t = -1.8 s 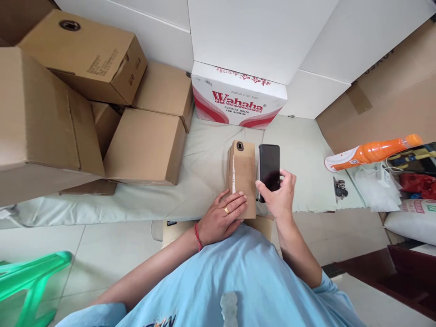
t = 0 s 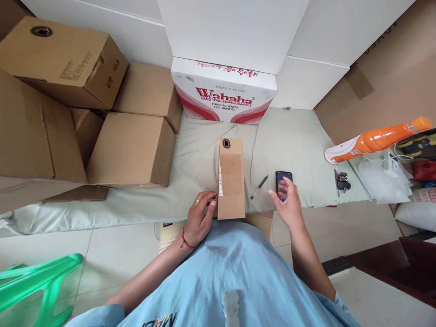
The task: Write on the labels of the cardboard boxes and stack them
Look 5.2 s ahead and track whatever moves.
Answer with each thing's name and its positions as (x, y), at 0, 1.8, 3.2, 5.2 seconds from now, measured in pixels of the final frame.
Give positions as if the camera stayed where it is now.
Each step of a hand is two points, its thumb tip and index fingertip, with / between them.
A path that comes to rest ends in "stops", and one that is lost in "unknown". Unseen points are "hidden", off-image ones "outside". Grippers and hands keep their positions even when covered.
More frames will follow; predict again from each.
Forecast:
small narrow taped cardboard box: (232, 178) (309, 128) stops
right hand: (269, 190)/(282, 177) (320, 144)/(325, 143) (319, 191)/(321, 191) (290, 190)/(297, 183)

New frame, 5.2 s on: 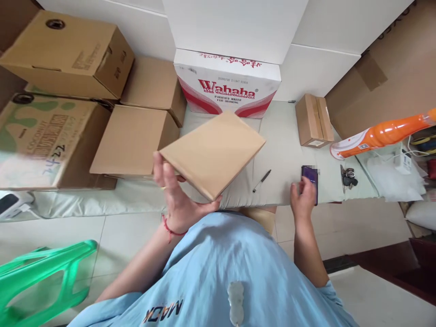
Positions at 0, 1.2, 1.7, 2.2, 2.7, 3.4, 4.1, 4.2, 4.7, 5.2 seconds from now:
plain brown cardboard box: hidden (237, 168) (238, 168) (237, 168) (231, 166) (231, 175) (235, 163) (230, 161) (228, 163) (222, 167)
right hand: (292, 184)/(299, 178) (274, 178)/(272, 180) (274, 179)/(270, 180) (265, 190)/(260, 181) (250, 212)/(244, 194) (261, 201)/(258, 183) (225, 211)/(214, 202) (219, 220)/(209, 217) (265, 165)/(263, 156) (255, 200)/(245, 194)

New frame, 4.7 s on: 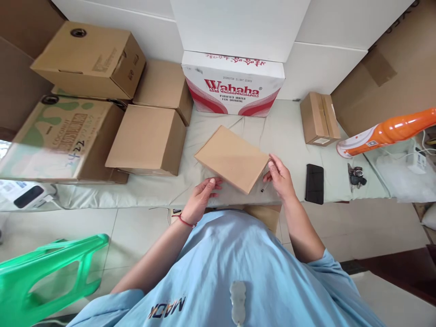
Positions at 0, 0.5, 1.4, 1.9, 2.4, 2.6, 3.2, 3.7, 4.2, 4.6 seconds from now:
plain brown cardboard box: (232, 159) (227, 162) (244, 166) (239, 187) (237, 176) stops
black and clear pen: (273, 176) (273, 176) hidden hidden (290, 170) (315, 147) (261, 143) (258, 146) (269, 142) (265, 142)
left hand: (215, 178)/(221, 181) (212, 181)/(215, 179) (215, 205)/(218, 203) (240, 234)/(251, 235) (258, 214)/(262, 183) (264, 217)/(265, 184) (257, 205)/(267, 187) (256, 203)/(267, 186) (257, 204)/(268, 185) (259, 207)/(269, 186)
right hand: (269, 162)/(268, 154) (258, 195)/(248, 189) (262, 188)/(261, 177) (280, 180)/(275, 175) (286, 172)/(287, 170) (309, 147)/(313, 149) (239, 151)/(239, 152) (239, 155)/(237, 155) (249, 148)/(249, 151) (246, 147)/(246, 148)

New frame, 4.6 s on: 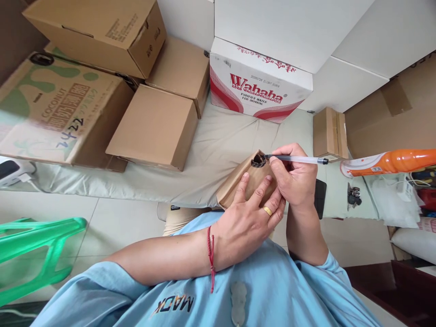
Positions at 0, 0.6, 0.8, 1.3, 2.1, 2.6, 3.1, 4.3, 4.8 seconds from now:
black smartphone: (320, 198) (320, 198) (320, 198) (320, 198) (320, 196) (315, 197) (313, 201) (312, 160) (301, 160)
plain brown cardboard box: (250, 185) (256, 186) (266, 196) (251, 191) (275, 183) (268, 147) (267, 144) (259, 130) (256, 131)
black and clear pen: (297, 159) (339, 179) (299, 187) (284, 184) stops
left hand: (274, 222)/(286, 201) (278, 244)/(288, 208) (260, 241)/(280, 226) (237, 206)/(226, 180) (274, 220)/(274, 175) (248, 173)/(260, 149) (250, 168)/(261, 153) (260, 160)/(280, 146) (261, 164)/(276, 152)
right hand: (273, 159)/(273, 161) (324, 167)/(321, 160) (295, 179)/(291, 176) (300, 189)/(310, 179) (304, 200)/(322, 200) (303, 202)/(318, 203) (303, 206)/(314, 202) (275, 173)/(318, 158) (273, 174)/(314, 160)

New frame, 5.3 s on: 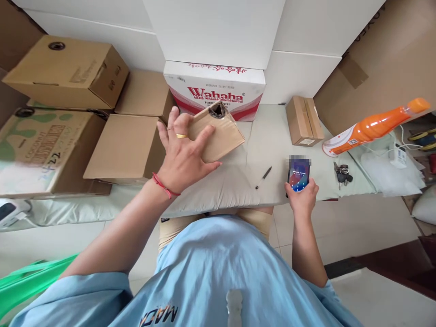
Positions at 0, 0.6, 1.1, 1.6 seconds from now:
black smartphone: (298, 175) (290, 184) stops
plain brown cardboard box: (214, 133) (213, 176) (265, 170) (285, 122)
left hand: (220, 163)/(215, 129) (178, 173)/(186, 158) (205, 172)/(209, 164) (196, 187)/(195, 181)
right hand: (286, 184)/(306, 177) (286, 202)/(288, 172) (287, 187)/(281, 178) (298, 130)/(297, 135)

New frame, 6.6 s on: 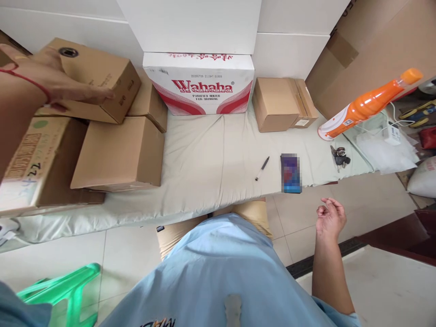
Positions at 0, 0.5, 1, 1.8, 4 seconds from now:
printed cardboard box with round black mark: hidden (212, 169) (225, 182) (216, 182) (225, 178)
right hand: (326, 201)/(330, 201) (298, 184)/(300, 184) (256, 186)/(254, 182) (250, 187)/(247, 187) (255, 193)/(257, 173)

